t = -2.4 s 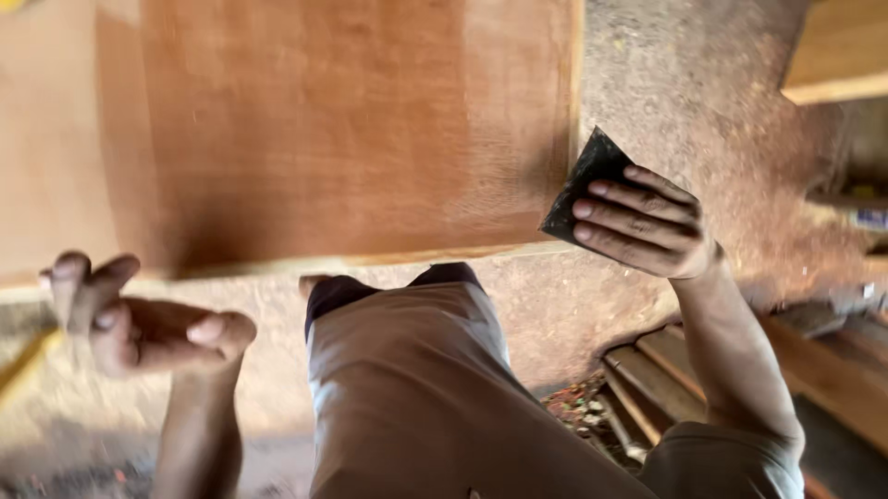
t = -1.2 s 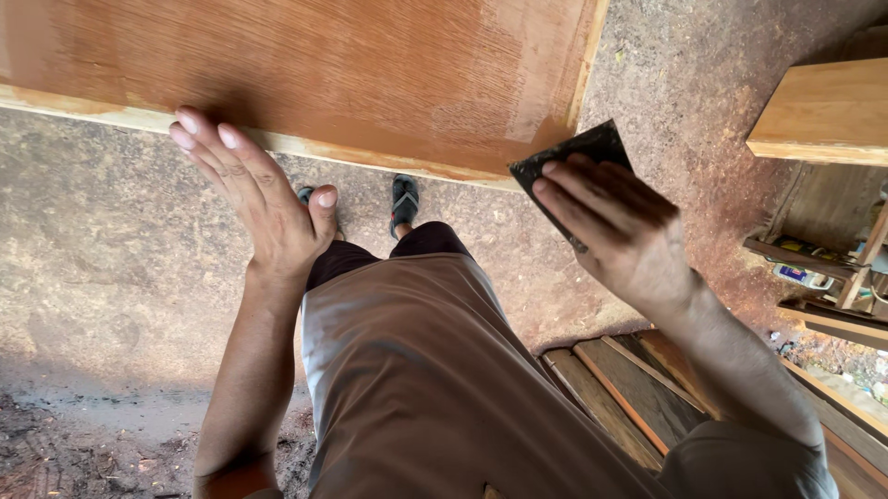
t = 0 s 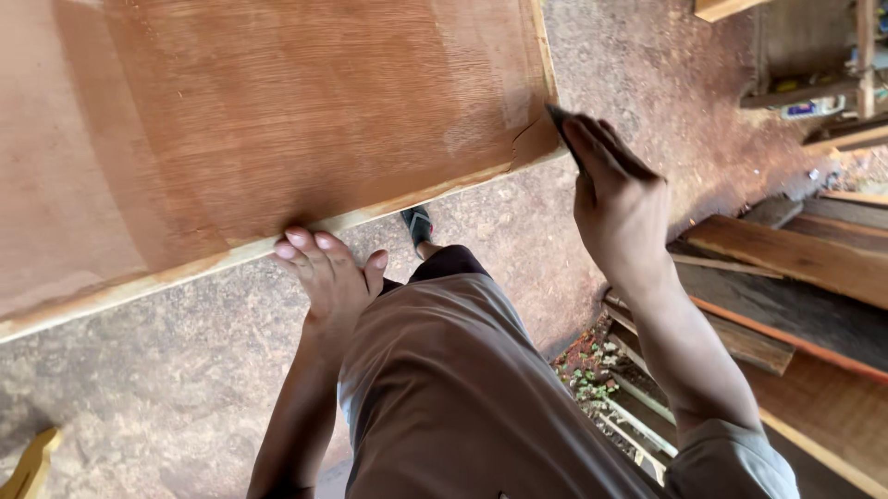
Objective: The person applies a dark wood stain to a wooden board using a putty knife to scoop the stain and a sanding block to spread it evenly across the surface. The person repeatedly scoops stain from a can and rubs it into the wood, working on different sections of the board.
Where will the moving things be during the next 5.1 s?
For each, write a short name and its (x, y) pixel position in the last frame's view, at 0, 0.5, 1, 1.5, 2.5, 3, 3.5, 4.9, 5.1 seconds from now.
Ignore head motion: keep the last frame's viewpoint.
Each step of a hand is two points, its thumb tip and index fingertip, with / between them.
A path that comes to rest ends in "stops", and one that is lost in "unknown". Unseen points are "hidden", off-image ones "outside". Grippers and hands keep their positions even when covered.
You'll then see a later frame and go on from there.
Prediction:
flat metal putty scraper: (569, 139) (495, 177) (533, 242) (620, 241) outside outside outside (594, 43) (561, 35)
left hand: (383, 255)/(318, 233) (382, 259)/(328, 238) (379, 262)/(326, 239) (306, 281)/(303, 258) (324, 269)/(256, 291) (375, 234)/(310, 240) (388, 218)/(313, 228) (386, 218)/(309, 236) (385, 214)/(306, 236)
right hand: (601, 163)/(574, 120) (493, 196)/(475, 175) (551, 263)/(534, 237) (630, 257)/(643, 230) outside outside outside/(545, 1) (595, 82)/(585, 76) (570, 72)/(561, 75)

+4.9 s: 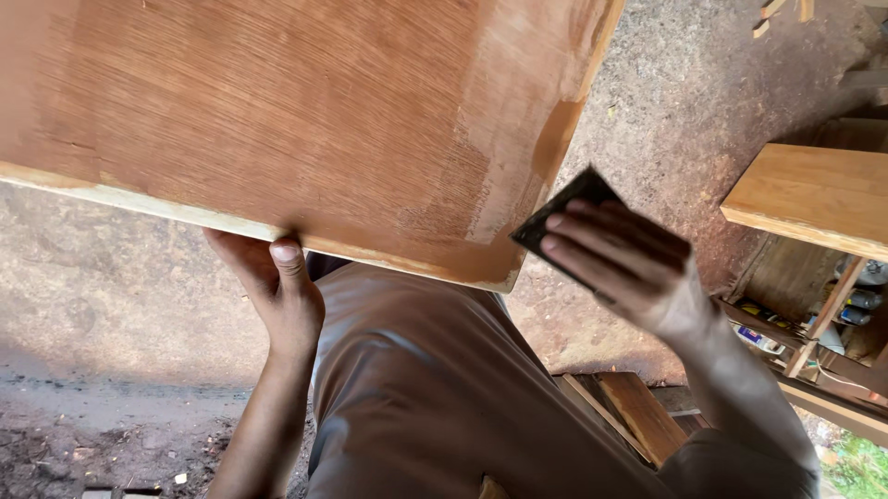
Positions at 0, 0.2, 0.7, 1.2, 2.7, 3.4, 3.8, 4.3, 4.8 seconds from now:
flat metal putty scraper: (572, 222) (559, 188) (599, 154) (638, 196) outside outside outside outside outside
left hand: (284, 246)/(204, 208) (285, 242)/(200, 206) (279, 243)/(200, 207) (284, 241)/(187, 196) outside outside outside outside outside
right hand: (553, 253)/(547, 245) (548, 222)/(537, 222) (615, 183)/(589, 158) (662, 216)/(667, 190) unknown

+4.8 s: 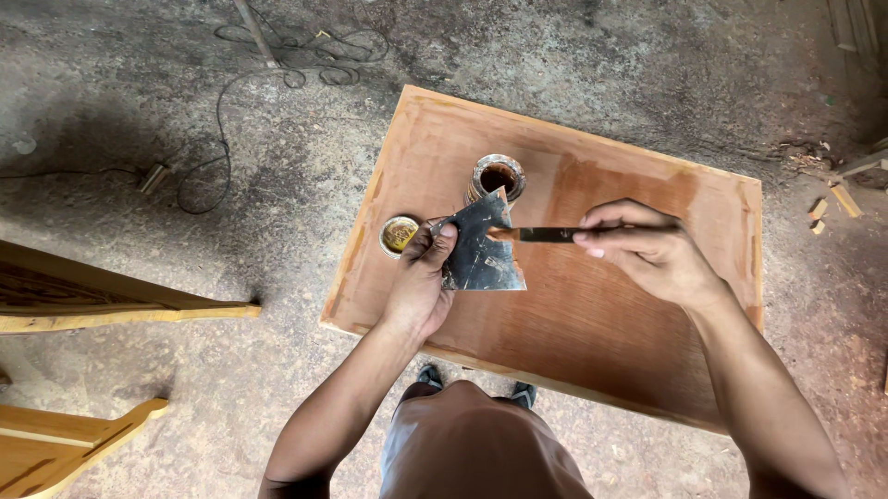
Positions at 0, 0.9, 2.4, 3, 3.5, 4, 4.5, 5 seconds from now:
flat metal putty scraper: (480, 247) (485, 276) outside (765, 288) (709, 372) (708, 357) (703, 395) (716, 342)
narrow black-handled knife: (547, 234) (511, 165) hidden hidden hidden hidden hidden hidden
left hand: (446, 228)/(456, 224) (459, 301)/(462, 288) outside outside outside outside outside outside
right hand: (594, 252)/(582, 243) (572, 245)/(553, 217) outside (774, 297)/(757, 295) (716, 358)/(715, 374) (726, 345)/(718, 364) (720, 386)/(714, 398) (740, 339)/(729, 350)

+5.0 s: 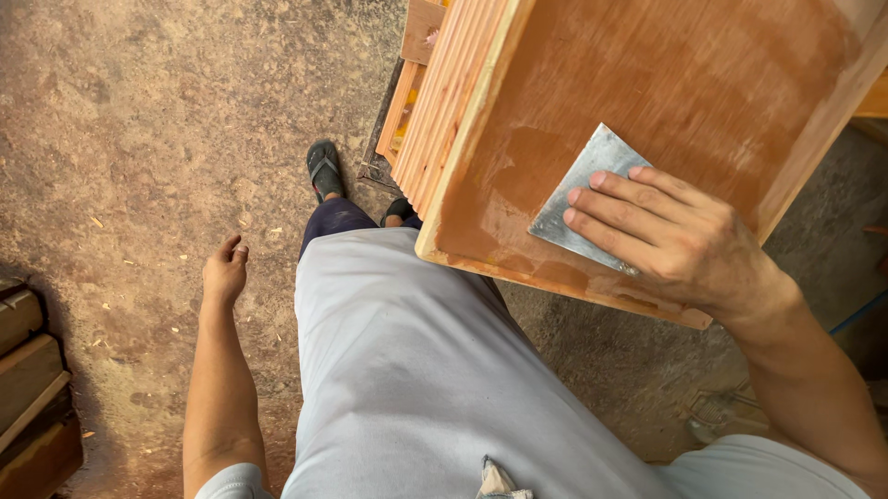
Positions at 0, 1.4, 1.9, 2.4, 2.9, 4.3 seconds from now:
flat metal putty scraper: (592, 197) (534, 186) (552, 171) (560, 199) (621, 269) (548, 242)
left hand: (246, 241)/(237, 229) (424, 217)/(422, 166) (422, 218)/(425, 174) (422, 215)/(427, 173) (413, 215)/(427, 173) (409, 213)/(427, 174)
right hand: (595, 230)/(573, 217) (549, 223)/(524, 211) (566, 205)/(547, 189) (572, 235)/(553, 217) (628, 299)/(606, 286) (557, 280)/(537, 264)

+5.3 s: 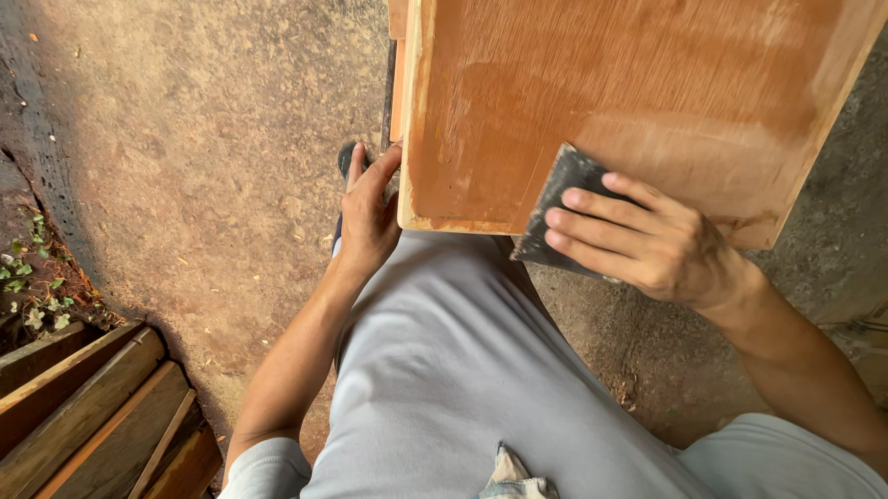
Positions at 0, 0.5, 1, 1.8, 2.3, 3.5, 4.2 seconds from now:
flat metal putty scraper: (569, 212) (507, 152) (632, 250) (630, 305) (583, 274) (646, 233) (655, 301)
left hand: (407, 186)/(404, 149) (409, 188)/(407, 149) (411, 188)/(404, 146) (398, 195)/(387, 144) (421, 187)/(409, 124) stops
right hand: (580, 246)/(556, 239) (525, 192)/(494, 181) (637, 279)/(611, 265) (620, 314)/(628, 298) (561, 280)/(576, 264) (655, 269)/(655, 243) (643, 303)/(672, 295)

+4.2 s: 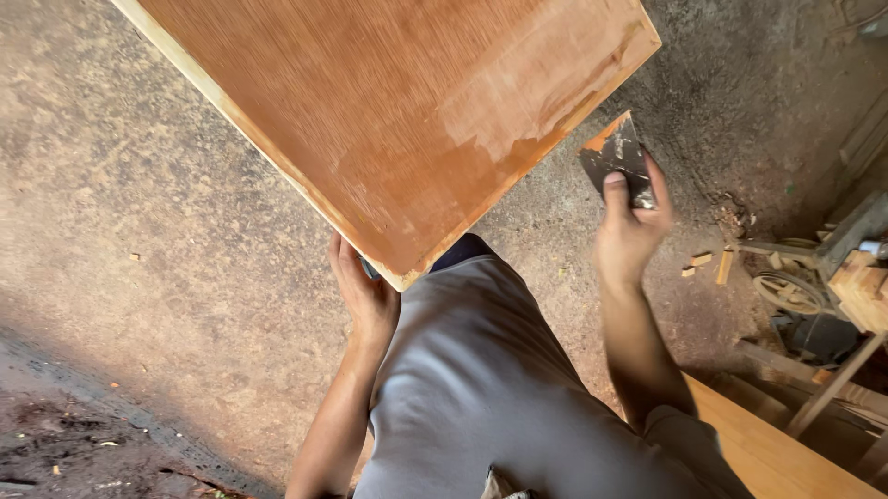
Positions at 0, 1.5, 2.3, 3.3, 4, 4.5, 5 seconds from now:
flat metal putty scraper: (616, 161) (529, 116) (638, 167) (524, 274) (231, 475) (21, 480) outside
left hand: (395, 246)/(350, 223) (395, 250)/(350, 222) (383, 257)/(343, 230) (388, 438)/(387, 424) outside outside outside
right hand: (610, 171)/(623, 145) (557, 120)/(535, 108) (639, 181)/(650, 154) (499, 277)/(494, 279) (238, 472)/(205, 486) (30, 480)/outside outside

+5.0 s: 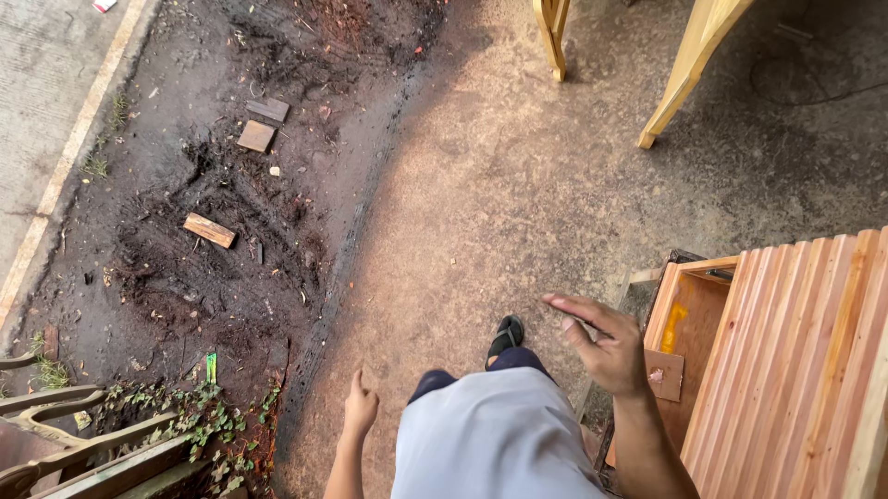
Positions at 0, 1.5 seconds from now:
flat metal putty scraper: (576, 317) (716, 220)
left hand: (373, 391)/(356, 361) (551, 140)/(571, 134)
right hand: (562, 322)/(555, 306) (710, 223)/(722, 222)

